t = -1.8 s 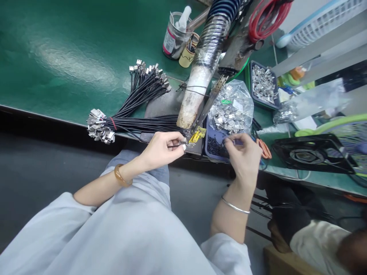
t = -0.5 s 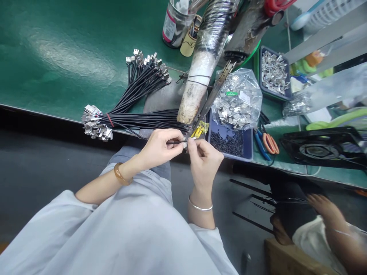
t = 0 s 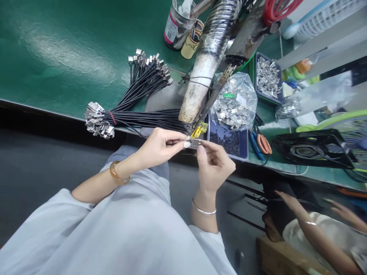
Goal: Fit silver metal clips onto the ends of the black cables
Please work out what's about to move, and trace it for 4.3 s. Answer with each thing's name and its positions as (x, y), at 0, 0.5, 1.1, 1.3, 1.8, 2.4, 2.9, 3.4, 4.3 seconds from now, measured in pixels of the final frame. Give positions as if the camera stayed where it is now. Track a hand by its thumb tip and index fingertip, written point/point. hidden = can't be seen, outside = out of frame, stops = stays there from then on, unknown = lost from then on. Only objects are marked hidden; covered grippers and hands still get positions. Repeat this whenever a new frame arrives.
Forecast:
yellow clothespin with cleaning pad: (200, 131) (200, 131) (200, 131) (200, 131) (200, 131) (200, 131) (200, 130) (209, 130) (203, 128)
silver metal clip: (195, 143) (194, 135) (194, 133) (193, 133) (193, 133) (183, 146) hidden hidden hidden
left hand: (188, 143)/(190, 147) (188, 136)/(192, 139) (187, 133)/(192, 136) (186, 134)/(190, 138) (187, 133)/(190, 140) (179, 147)/(177, 151) (163, 115)/(162, 121) (162, 117)/(162, 122) (172, 156)/(170, 162)
right hand: (200, 145)/(201, 143) (196, 141)/(198, 145) (196, 136)/(197, 140) (195, 136)/(195, 141) (194, 136)/(192, 141) (225, 135)/(219, 144) (194, 135)/(202, 145) (200, 139)/(209, 153) (233, 127)/(238, 130)

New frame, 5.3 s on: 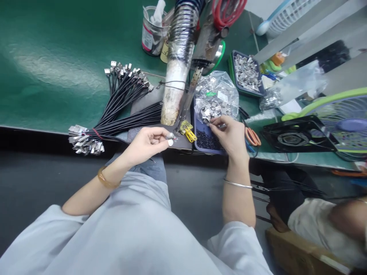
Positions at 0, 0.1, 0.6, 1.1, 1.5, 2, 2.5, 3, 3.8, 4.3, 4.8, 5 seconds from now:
left hand: (176, 145)/(171, 144) (176, 145)/(171, 143) (175, 144)/(171, 149) (173, 145)/(169, 156) (175, 147)/(173, 151) (172, 146)/(169, 153) (171, 148)/(172, 153) (170, 148)/(170, 153) (170, 149)/(169, 153) (171, 142)/(171, 149) (173, 137)/(170, 144) (173, 136)/(171, 144)
right hand: (210, 126)/(213, 128) (208, 128)/(212, 130) (189, 144)/(190, 145) (177, 144)/(177, 142) (176, 144)/(176, 146) (189, 147)/(186, 144) (183, 144)/(184, 147) (192, 144)/(193, 148) (184, 149)/(187, 151) (180, 147)/(181, 150) (180, 143)/(180, 148) (180, 143)/(181, 148)

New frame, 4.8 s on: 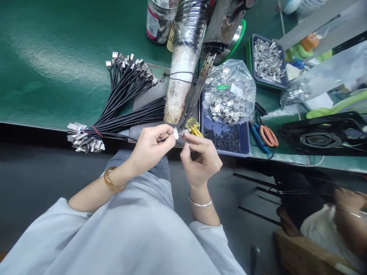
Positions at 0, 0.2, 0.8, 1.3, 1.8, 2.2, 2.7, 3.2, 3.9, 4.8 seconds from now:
left hand: (176, 136)/(173, 144) (176, 136)/(174, 143) (176, 136)/(176, 142) (176, 136)/(175, 142) (174, 144)/(175, 147) (173, 139)/(175, 141) (175, 135)/(175, 141) (174, 136)/(175, 142) (175, 141)/(177, 139) (173, 139)/(178, 140)

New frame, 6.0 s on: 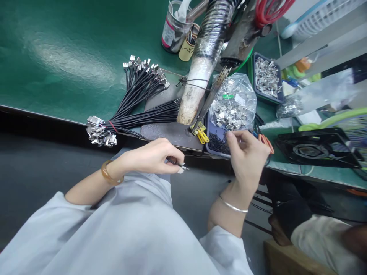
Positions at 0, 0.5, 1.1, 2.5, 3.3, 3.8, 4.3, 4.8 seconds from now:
black cable: (140, 137) (141, 136) (141, 137) (141, 136) (141, 137) (156, 152) hidden hidden
silver metal clip: hidden (220, 135) (191, 140) (192, 135) (193, 147) (168, 162) stops
left hand: (178, 167)/(176, 172) (182, 144)/(182, 146) (183, 145)/(179, 147) (187, 135)/(189, 139) (184, 145)/(187, 150) (168, 118)/(170, 115) (170, 133)/(171, 137) (186, 145)/(184, 154)
right hand: (223, 134)/(222, 141) (219, 132)/(220, 135) (194, 140)/(189, 146) (195, 139)/(198, 143) (209, 150)/(206, 150) (231, 128)/(236, 133) unknown

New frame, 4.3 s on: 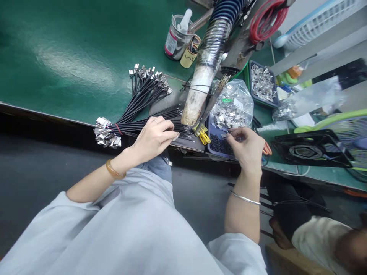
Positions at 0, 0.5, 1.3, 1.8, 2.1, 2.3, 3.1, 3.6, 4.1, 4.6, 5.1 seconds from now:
left hand: (175, 134)/(175, 137) (191, 145)/(188, 153) (192, 147)/(188, 150) (191, 145)/(188, 146) (191, 144)/(188, 148) (192, 140)/(190, 145) (192, 136)/(193, 140) (192, 140)/(195, 145) (192, 137)/(195, 140) (194, 136)/(195, 141) (196, 136)/(197, 140)

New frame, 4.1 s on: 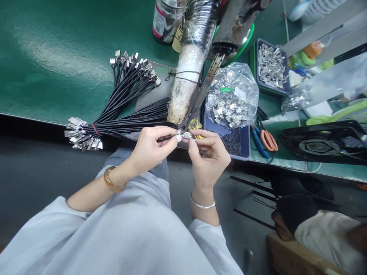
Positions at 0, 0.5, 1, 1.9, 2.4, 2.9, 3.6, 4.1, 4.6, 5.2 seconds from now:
left hand: (179, 138)/(184, 140) (181, 135)/(183, 141) (184, 135)/(185, 140) (178, 137)/(181, 139) (177, 136)/(182, 138) (181, 160)/(177, 164) (174, 144)/(170, 147) (174, 145)/(172, 150) (178, 148)/(179, 151) (175, 146)/(178, 151)
right hand: (189, 139)/(189, 144) (188, 139)/(187, 145) (188, 141)/(188, 147) (186, 139)/(185, 145) (186, 138)/(185, 144) (241, 140)/(234, 146) (188, 144)/(190, 145) (186, 141)/(181, 148) (184, 140)/(183, 148) (195, 148)/(193, 139)

